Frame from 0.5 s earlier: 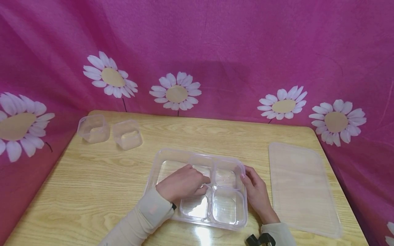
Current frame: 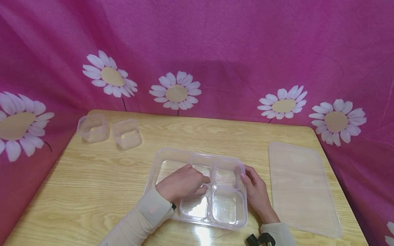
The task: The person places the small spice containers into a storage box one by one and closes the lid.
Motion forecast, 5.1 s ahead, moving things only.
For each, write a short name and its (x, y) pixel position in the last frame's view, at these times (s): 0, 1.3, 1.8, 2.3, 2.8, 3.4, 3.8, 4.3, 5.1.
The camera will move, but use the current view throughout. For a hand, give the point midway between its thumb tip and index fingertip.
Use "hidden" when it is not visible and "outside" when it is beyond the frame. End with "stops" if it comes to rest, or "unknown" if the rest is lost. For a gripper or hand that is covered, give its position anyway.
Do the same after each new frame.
left hand: (207, 185) (207, 185) (205, 185) (205, 185) (207, 184) (204, 176) (199, 167) (194, 154) (173, 141)

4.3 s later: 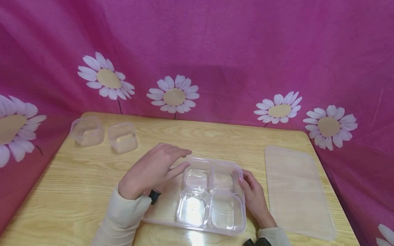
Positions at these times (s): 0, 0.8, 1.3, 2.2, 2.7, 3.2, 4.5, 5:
small clear square spice container: (122, 137) (122, 137) (122, 137) (122, 137) (123, 137) (126, 141) (132, 144) (137, 140)
left hand: (193, 158) (171, 145) (152, 136) (140, 134) (138, 140) (140, 146) (146, 147) (151, 146)

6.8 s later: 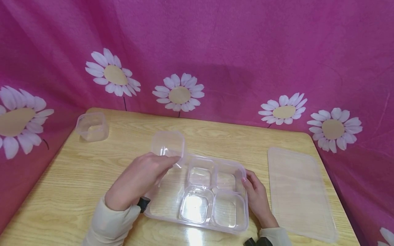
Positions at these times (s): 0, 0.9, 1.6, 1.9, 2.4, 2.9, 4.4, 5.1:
small clear square spice container: (168, 148) (172, 162) (173, 169) stops
left hand: (178, 162) (181, 171) (180, 178) (180, 179) (179, 180) (178, 178) (179, 179) (181, 175)

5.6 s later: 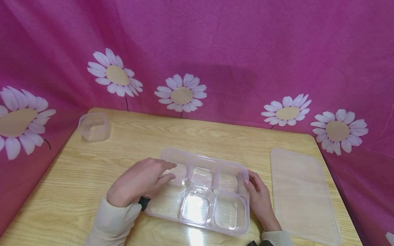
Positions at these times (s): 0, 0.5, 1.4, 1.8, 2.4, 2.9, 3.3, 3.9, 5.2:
small clear square spice container: (95, 127) (95, 127) (95, 127) (95, 127) (95, 127) (95, 127) (93, 127) (92, 127) (104, 130)
left hand: (178, 170) (172, 162) (162, 148) (152, 141) (134, 133) (118, 131) (115, 134) (111, 129) (117, 136)

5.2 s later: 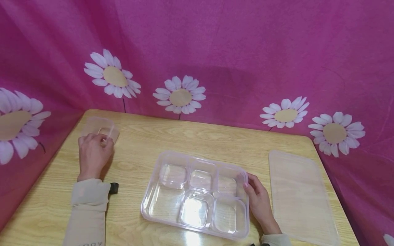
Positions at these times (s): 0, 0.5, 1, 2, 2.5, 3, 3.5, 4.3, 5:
small clear square spice container: (101, 132) (104, 135) (108, 137) (114, 139) (118, 140) (122, 141) (125, 143) (133, 146) (139, 147)
left hand: (115, 138) (119, 139) (122, 141) (130, 145) (134, 147) (136, 151) (138, 153) (142, 157) (150, 158)

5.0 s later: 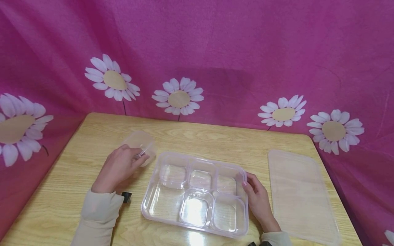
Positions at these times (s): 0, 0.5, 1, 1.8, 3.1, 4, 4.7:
small clear square spice container: (139, 148) (141, 147) (145, 148) (162, 164) (165, 192) (165, 197) (166, 198)
left hand: (150, 158) (151, 159) (154, 163) (168, 181) (168, 203) (168, 207) (168, 208)

